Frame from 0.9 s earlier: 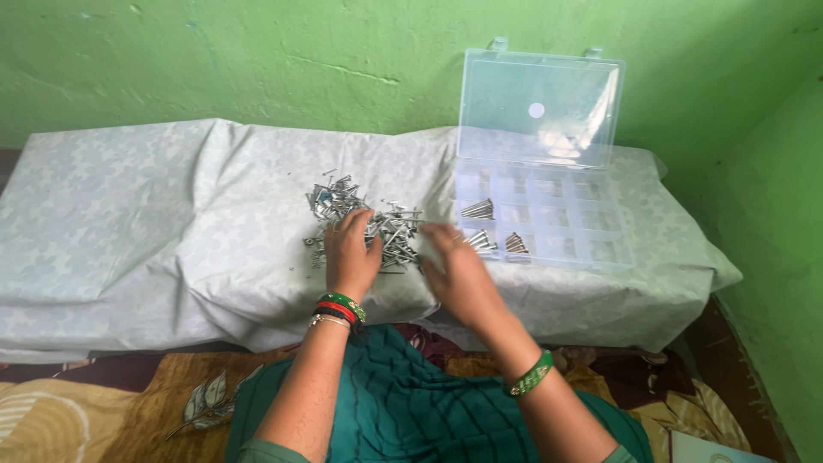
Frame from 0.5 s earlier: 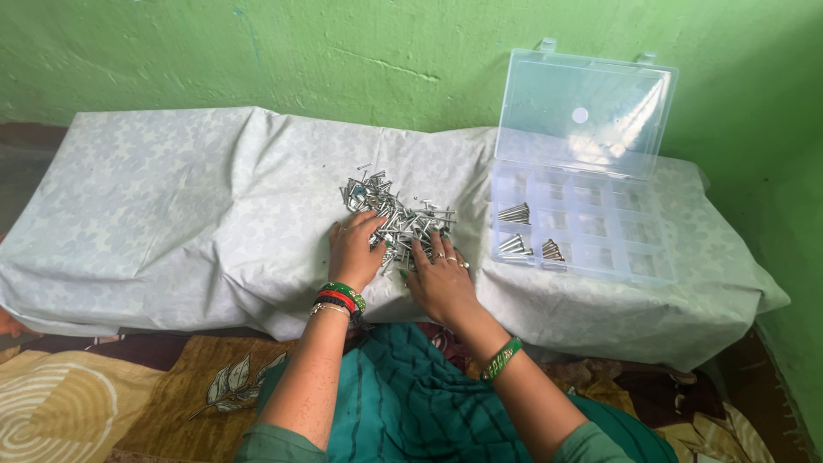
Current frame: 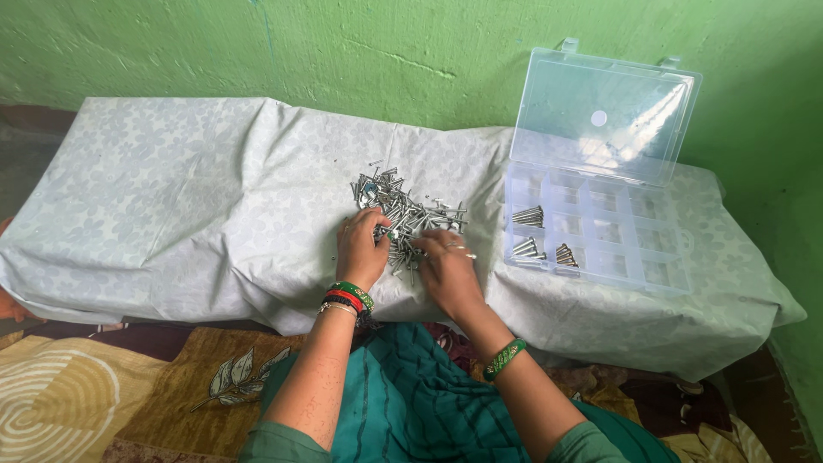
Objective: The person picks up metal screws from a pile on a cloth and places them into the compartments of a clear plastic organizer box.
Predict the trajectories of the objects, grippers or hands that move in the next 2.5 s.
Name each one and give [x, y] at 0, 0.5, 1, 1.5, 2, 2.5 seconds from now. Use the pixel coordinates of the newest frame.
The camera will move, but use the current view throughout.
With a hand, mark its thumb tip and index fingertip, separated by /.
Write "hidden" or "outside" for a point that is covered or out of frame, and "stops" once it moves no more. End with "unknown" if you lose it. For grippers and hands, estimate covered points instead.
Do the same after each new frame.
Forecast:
left hand: [386, 237]/[387, 224] [381, 233]/[381, 227] [371, 220]/[370, 216] [361, 216]/[360, 210] [385, 234]/[387, 215] [392, 244]/[393, 223]
right hand: [422, 263]/[413, 244] [441, 255]/[434, 245] [452, 248]/[449, 239] [448, 246]/[449, 234] [444, 251]/[435, 231] [439, 249]/[445, 236]

